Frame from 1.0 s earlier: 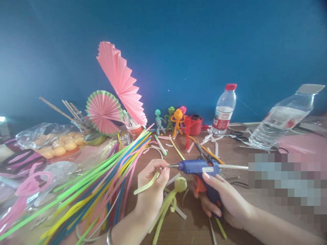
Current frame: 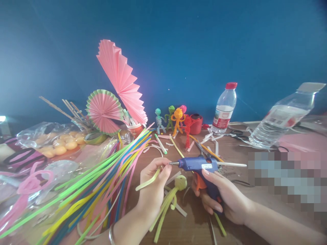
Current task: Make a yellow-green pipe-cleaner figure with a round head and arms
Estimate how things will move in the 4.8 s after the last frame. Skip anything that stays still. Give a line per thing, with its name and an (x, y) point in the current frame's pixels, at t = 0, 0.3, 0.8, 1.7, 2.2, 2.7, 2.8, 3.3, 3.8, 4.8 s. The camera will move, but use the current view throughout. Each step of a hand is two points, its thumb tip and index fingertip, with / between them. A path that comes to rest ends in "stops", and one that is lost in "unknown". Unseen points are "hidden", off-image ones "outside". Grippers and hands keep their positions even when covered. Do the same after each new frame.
blue hot glue gun: (202, 167) (201, 167) (203, 165) (217, 163) (214, 160) (207, 161) (207, 160) (208, 161) (213, 162) (207, 175)
yellow-green pipe-cleaner figure with round head: (174, 192) (174, 192) (174, 192) (174, 192) (174, 192) (168, 179) (168, 179) (165, 178) (173, 181) (198, 202)
curved yellow-green pipe cleaner: (149, 182) (150, 183) (150, 181) (145, 180) (149, 186) (145, 187) (146, 186) (166, 194) (139, 172) (161, 182)
left hand: (170, 166)/(170, 164) (170, 165)/(171, 165) (172, 165)/(171, 163) (165, 166)/(168, 171) (172, 163)/(168, 159) (166, 185)/(167, 176) (166, 182)/(168, 177) (161, 157)/(165, 161) (169, 168)/(168, 166) (190, 187)/(190, 184)
right hand: (201, 169)/(201, 184) (201, 168)/(200, 185) (202, 167)/(201, 186) (210, 168)/(205, 175) (202, 169)/(202, 166) (201, 170)/(197, 167) (201, 170)/(198, 168) (201, 170)/(200, 171) (204, 166)/(205, 170) (197, 186)/(197, 181)

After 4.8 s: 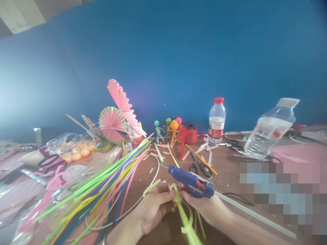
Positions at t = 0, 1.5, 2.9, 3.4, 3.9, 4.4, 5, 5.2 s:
blue hot glue gun: (192, 182) (192, 175) (195, 169) (195, 177) (197, 178) (197, 178) (199, 171) (201, 167)
yellow-green pipe-cleaner figure with round head: (179, 205) (176, 189) (159, 179) (160, 179) (161, 180) (161, 180) (155, 173) (155, 173)
curved yellow-green pipe cleaner: (152, 186) (149, 176) (178, 179) (179, 180) (180, 182) (181, 182) (181, 182) (179, 179)
left hand: (176, 192)/(177, 190) (167, 182)/(169, 175) (161, 171)/(163, 168) (162, 173)/(163, 169) (163, 173)/(164, 169) (163, 173)/(164, 169) (155, 166)/(157, 164) (155, 166)/(156, 164)
right hand: (182, 191)/(182, 187) (180, 188)/(182, 181) (189, 177)/(192, 179) (188, 182)/(191, 181) (188, 184)/(190, 180) (188, 182)/(190, 177) (191, 175)/(195, 182) (193, 171)/(194, 176)

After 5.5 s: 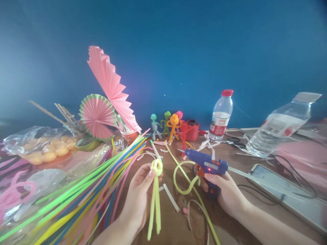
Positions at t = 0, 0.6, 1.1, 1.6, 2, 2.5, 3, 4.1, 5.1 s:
blue hot glue gun: (207, 164) (205, 169) (201, 180) (199, 182) (199, 182) (206, 176) (207, 179) (207, 164) (205, 168)
yellow-green pipe-cleaner figure with round head: (156, 180) (157, 181) (158, 184) (159, 185) (160, 185) (160, 185) (160, 185) (162, 187) (170, 189)
curved yellow-green pipe cleaner: (183, 181) (182, 179) (184, 179) (183, 180) (180, 176) (180, 175) (180, 177) (179, 174) (179, 175)
left hand: (154, 171)/(156, 168) (158, 171)/(156, 167) (160, 176)/(159, 169) (162, 175)/(160, 170) (163, 174)/(161, 170) (164, 175)/(161, 170) (165, 175)/(161, 170) (164, 178)/(163, 173) (165, 179)/(166, 179)
right hand: (203, 174)/(200, 170) (203, 179)/(200, 172) (197, 189)/(197, 173) (194, 194)/(196, 178) (194, 191)/(192, 175) (193, 189)/(193, 175) (193, 193)/(199, 186) (210, 175)/(197, 170) (207, 179)/(197, 172)

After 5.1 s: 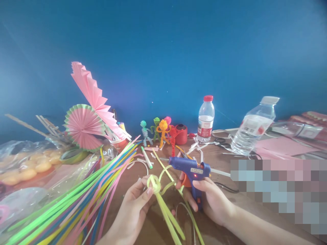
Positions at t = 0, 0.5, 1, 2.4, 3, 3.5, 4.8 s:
blue hot glue gun: (192, 171) (191, 171) (190, 173) (196, 191) (194, 196) (194, 194) (191, 196)
yellow-green pipe-cleaner figure with round head: (158, 196) (158, 196) (158, 196) (148, 195) (147, 190) (148, 191) (154, 187)
left hand: (153, 187)/(154, 186) (153, 186)/(154, 185) (153, 187)/(154, 186) (156, 190)/(152, 179) (151, 181)/(150, 179) (150, 183)/(148, 179) (154, 185)/(150, 183)
right hand: (193, 182)/(184, 176) (191, 184)/(184, 181) (189, 189)/(181, 184) (183, 196)/(183, 192) (181, 200)/(181, 197) (180, 201)/(182, 200) (180, 201)/(181, 200)

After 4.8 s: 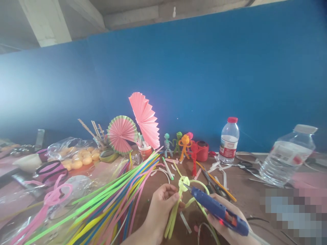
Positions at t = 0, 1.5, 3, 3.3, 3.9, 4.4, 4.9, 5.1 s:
blue hot glue gun: (219, 211) hidden (219, 201) (219, 200) (223, 195) (224, 187) (220, 184) (221, 184)
yellow-green pipe-cleaner figure with round head: (180, 195) (181, 195) (179, 194) (179, 194) (179, 194) (179, 193) (180, 192) (176, 189)

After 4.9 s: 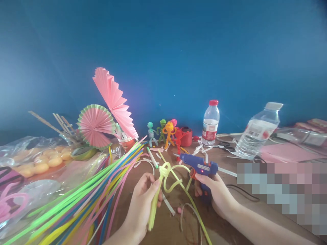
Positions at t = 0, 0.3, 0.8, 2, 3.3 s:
blue hot glue gun: (200, 167) (201, 167) (210, 167) (192, 170) (176, 166)
yellow-green pipe-cleaner figure with round head: (161, 181) (157, 179) (148, 181) hidden (175, 195)
curved yellow-green pipe cleaner: (177, 178) (176, 179) (177, 179) (172, 180) (167, 181)
left hand: (160, 180)/(154, 185) (163, 185)/(157, 179) (162, 183)/(160, 192) unknown
right hand: (195, 173)/(195, 177) (196, 172)/(195, 178) (202, 175)/(195, 170) (206, 177)/(194, 180) (205, 169)/(204, 174)

